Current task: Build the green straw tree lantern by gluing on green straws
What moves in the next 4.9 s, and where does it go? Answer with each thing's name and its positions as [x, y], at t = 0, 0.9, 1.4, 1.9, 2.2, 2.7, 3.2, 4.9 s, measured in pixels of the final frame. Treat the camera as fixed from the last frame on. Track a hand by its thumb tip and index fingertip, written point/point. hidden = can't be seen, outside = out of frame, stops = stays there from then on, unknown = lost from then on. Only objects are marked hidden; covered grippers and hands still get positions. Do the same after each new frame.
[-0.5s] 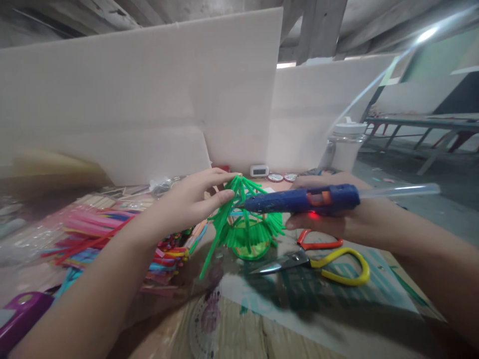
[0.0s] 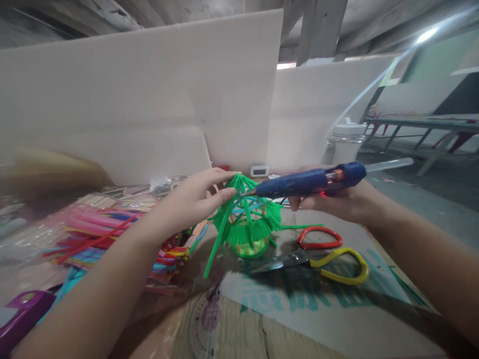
blue hot glue gun: [313, 182] [304, 163] [319, 159] [299, 197] [299, 194] [289, 200] [287, 199] [290, 191]
green straw tree lantern: [248, 217] [256, 211] [254, 213] [250, 213] stops
left hand: [237, 190]/[244, 180] [257, 206]/[266, 183] [238, 188]/[232, 192] [245, 185]/[241, 171] [243, 187]/[244, 175] stops
right hand: [293, 205]/[284, 196] [293, 175]/[285, 190] [301, 178]/[299, 191] [291, 222]/[265, 189] [287, 220]/[270, 195] [278, 222]/[262, 201] [278, 221]/[266, 202] [279, 214]/[274, 199]

